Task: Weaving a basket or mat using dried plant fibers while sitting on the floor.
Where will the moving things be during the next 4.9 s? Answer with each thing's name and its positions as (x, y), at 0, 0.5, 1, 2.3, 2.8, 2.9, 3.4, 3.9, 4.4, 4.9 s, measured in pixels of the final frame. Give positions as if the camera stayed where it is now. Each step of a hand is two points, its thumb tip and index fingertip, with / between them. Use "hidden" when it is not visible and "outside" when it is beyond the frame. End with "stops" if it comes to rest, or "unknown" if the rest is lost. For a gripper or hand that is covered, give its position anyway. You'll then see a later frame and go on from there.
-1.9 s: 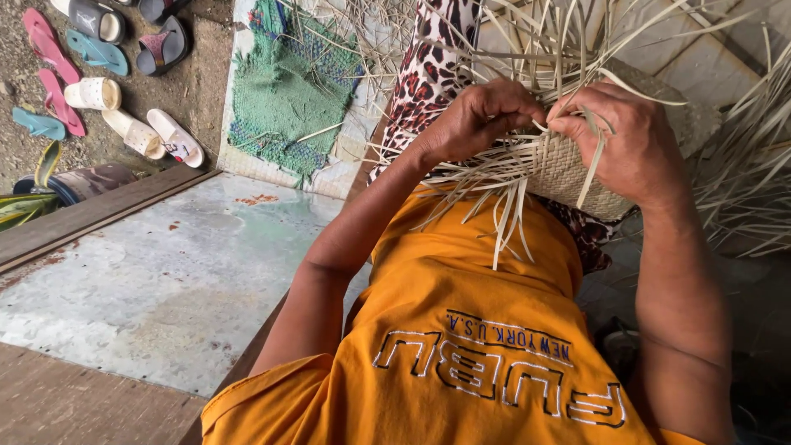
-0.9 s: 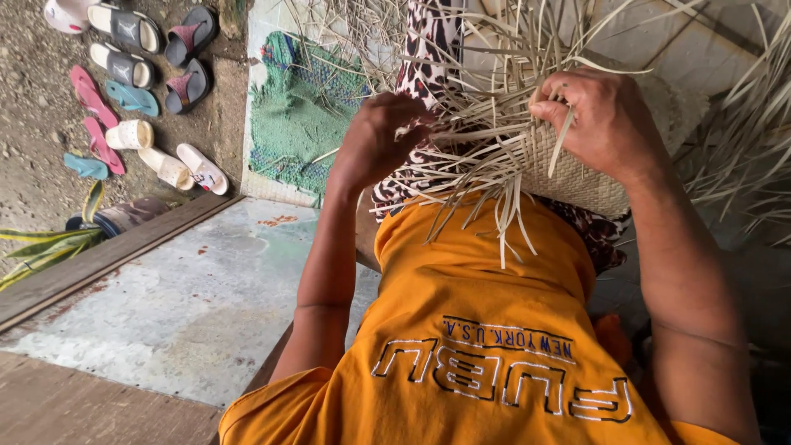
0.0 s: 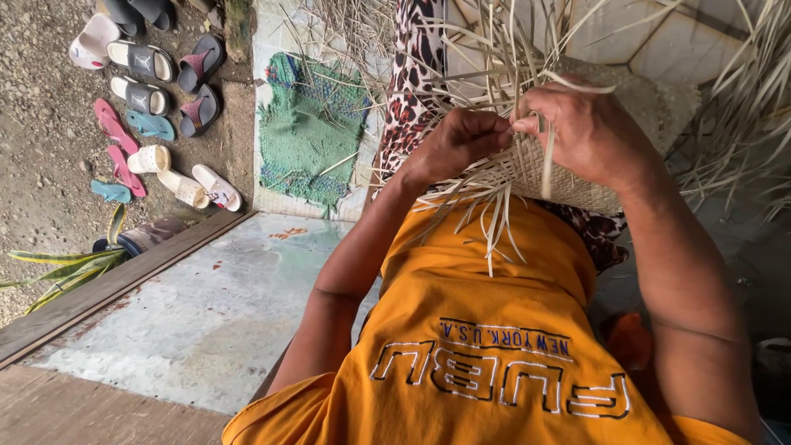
partly woven straw basket: (575, 138) (565, 141) (561, 141) (560, 145) (559, 147) (559, 147) (558, 150) (556, 150) (563, 144) (569, 139)
left hand: (512, 140)/(496, 157) (500, 140)/(505, 140) (500, 147)/(503, 134) (492, 143)/(499, 133) (479, 151)/(488, 155) (487, 167)/(496, 173) (503, 189)/(502, 186) (468, 160)/(485, 116) (506, 140)/(507, 151) (518, 137)/(523, 140)
right hand: (519, 134)/(527, 123) (516, 121)/(521, 109) (514, 116)/(522, 108) (514, 111)/(523, 106) (513, 112)/(521, 109) (514, 112)/(523, 109) (513, 113)/(519, 112) (512, 115)/(523, 111) (516, 132)/(515, 118) (530, 124)/(530, 119)

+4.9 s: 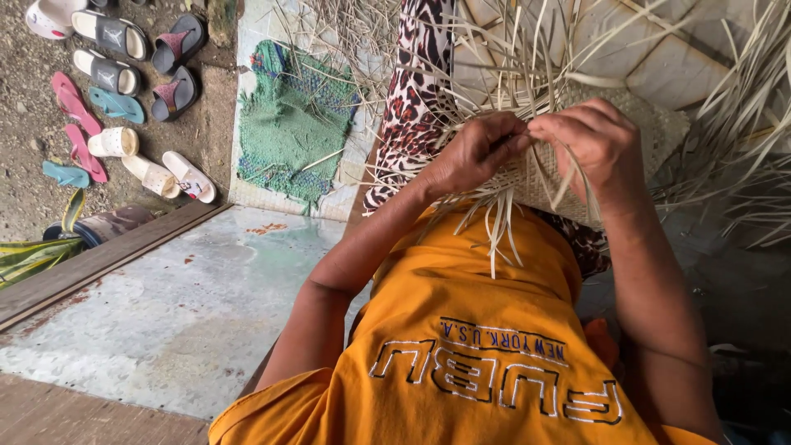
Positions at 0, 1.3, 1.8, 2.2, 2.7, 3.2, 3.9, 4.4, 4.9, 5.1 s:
partly woven straw basket: (576, 146) (579, 138) (579, 147) (585, 151) (582, 148) (585, 145) (587, 152) stops
left hand: (528, 142)/(531, 145) (530, 132)/(535, 143) (542, 148)/(524, 161) (535, 147)/(521, 158) (532, 145)/(515, 164) (540, 140)/(539, 147) (542, 148)/(539, 147) (549, 165)/(554, 169) (544, 158)/(536, 156) (538, 151)/(531, 120)
right hand: (538, 129)/(537, 124) (533, 153)/(528, 151) (550, 121)/(556, 121) (540, 151)/(558, 122) (549, 149)/(560, 128) (554, 164)/(545, 168) (560, 142)/(559, 134) (558, 195)/(559, 194) (560, 159)/(549, 133) (558, 155)/(558, 147)

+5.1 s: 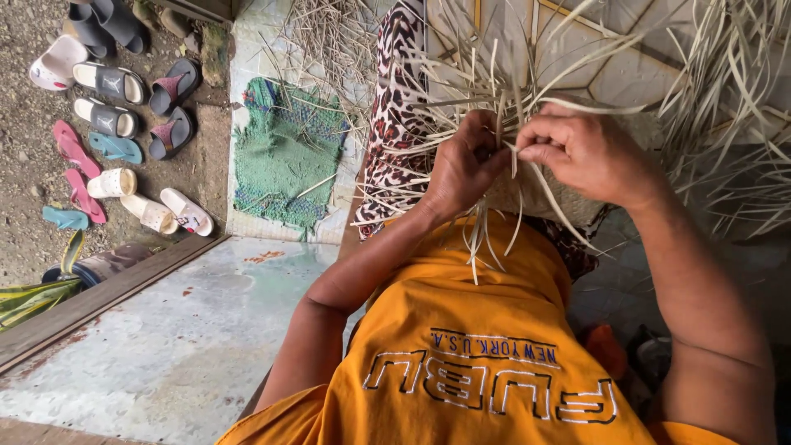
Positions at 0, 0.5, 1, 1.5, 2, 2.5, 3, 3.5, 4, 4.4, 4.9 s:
partly woven straw basket: (556, 156) (554, 152) (555, 149) (554, 148) (548, 147) (539, 151) (537, 152) (537, 152) (534, 151) (533, 149) (528, 158)
left hand: (508, 156)/(497, 128) (508, 157)/(499, 160) (501, 150)/(499, 152) (487, 152)/(496, 149) (480, 152)/(487, 155) (484, 162)/(492, 154) (482, 162)/(480, 167) (485, 154)/(481, 162) (482, 157)/(489, 162) (484, 161)/(482, 159) (475, 162)/(476, 162)
right hand: (526, 158)/(525, 151) (526, 171)/(531, 151) (519, 170)/(523, 160) (504, 168)/(509, 156) (497, 173)/(502, 165) (490, 168)/(497, 161) (513, 134)/(521, 143) (507, 139)/(516, 132) (512, 136)/(474, 138) (496, 119)/(486, 115) (555, 127)/(545, 114)

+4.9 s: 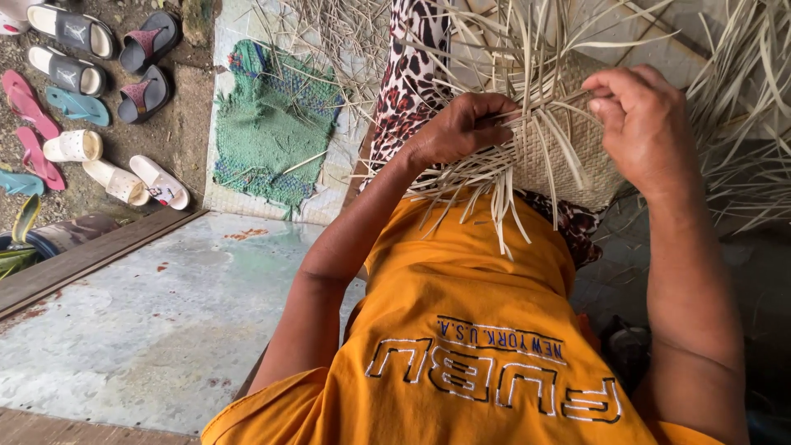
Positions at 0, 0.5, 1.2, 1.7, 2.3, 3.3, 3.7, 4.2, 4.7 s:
partly woven straw basket: (569, 133) (572, 137) (584, 141) (605, 148) (590, 159) (589, 167) (592, 168) (588, 159) (586, 163)
left hand: (512, 135)/(513, 135) (523, 136)/(526, 126) (521, 141)/(516, 135) (524, 144)/(525, 129) (491, 120)/(520, 116) (514, 130)/(504, 140) (504, 117)/(497, 117) (522, 122)/(528, 118) (529, 128)/(534, 114)
right hand: (597, 103)/(590, 88) (579, 111)/(579, 100) (567, 124)/(562, 80) (562, 109)/(562, 106) (566, 96)/(579, 96) (553, 121)/(559, 119) (555, 111)/(560, 108) (557, 116)/(572, 85) (585, 115)/(580, 115)

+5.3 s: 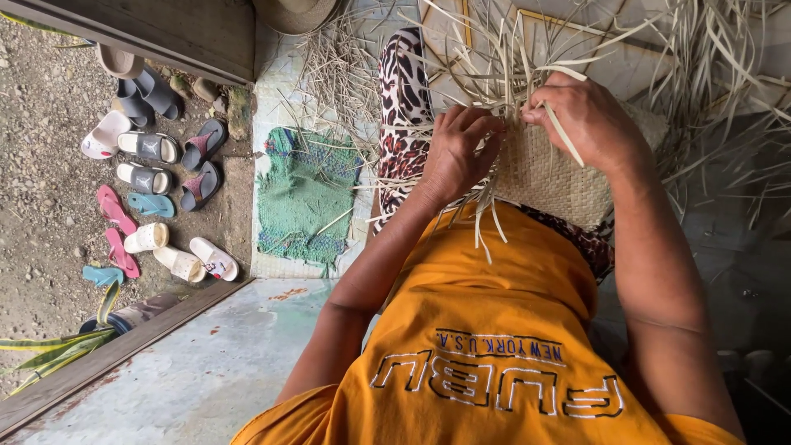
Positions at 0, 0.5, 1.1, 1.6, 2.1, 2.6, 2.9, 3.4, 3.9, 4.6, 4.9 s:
left hand: (499, 133)/(501, 124) (500, 138)/(503, 140) (505, 135)/(495, 148) (515, 142)/(509, 154) (520, 138)/(508, 152) (525, 144)/(526, 142) (526, 138)/(513, 148) (530, 120)/(503, 148) (509, 142)/(509, 127) (512, 125)/(512, 120) (529, 139)/(531, 116)
right hand: (526, 120)/(540, 124) (535, 126)/(526, 114) (533, 120)/(533, 114) (530, 124)/(538, 117) (539, 120)/(540, 113) (554, 142)/(549, 127) (542, 126)/(553, 134) (510, 218)/(480, 200) (504, 169)/(508, 154) (482, 187)/(485, 184) (483, 194)/(487, 190)

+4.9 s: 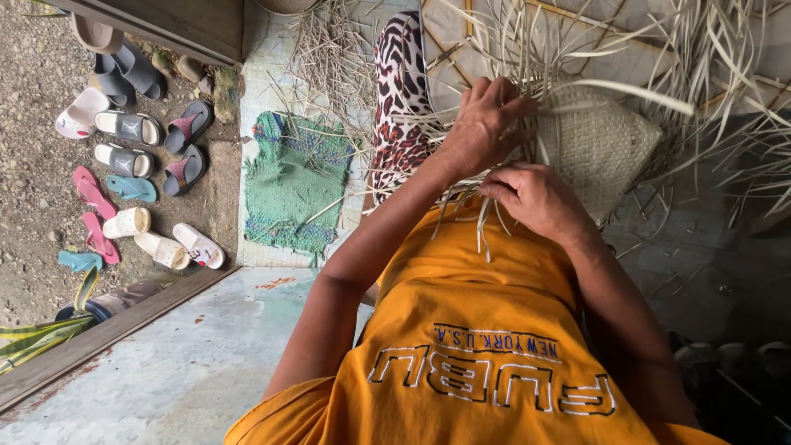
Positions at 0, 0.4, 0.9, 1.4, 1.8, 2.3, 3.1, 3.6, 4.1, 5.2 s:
partly woven straw basket: (571, 146) (571, 147) (568, 148) (571, 149) (573, 144) (563, 155) (561, 157) (563, 160) (562, 157) (559, 143)
left hand: (531, 135)/(534, 110) (493, 91)/(484, 101) (476, 135)/(485, 126) (501, 140)/(503, 138) (513, 148)/(513, 144) (516, 137)/(525, 132) (506, 143)/(512, 149) (521, 145)/(528, 154) (510, 146)/(524, 136) (504, 130)/(517, 136)
right hand: (483, 190)/(487, 185) (482, 197)/(493, 195) (484, 195)/(489, 195) (479, 198)/(481, 198) (494, 207)/(489, 190) (538, 131)/(543, 110) (586, 105)/(556, 85) (527, 132)/(527, 123) (554, 127)/(557, 106) (556, 121)/(549, 113)

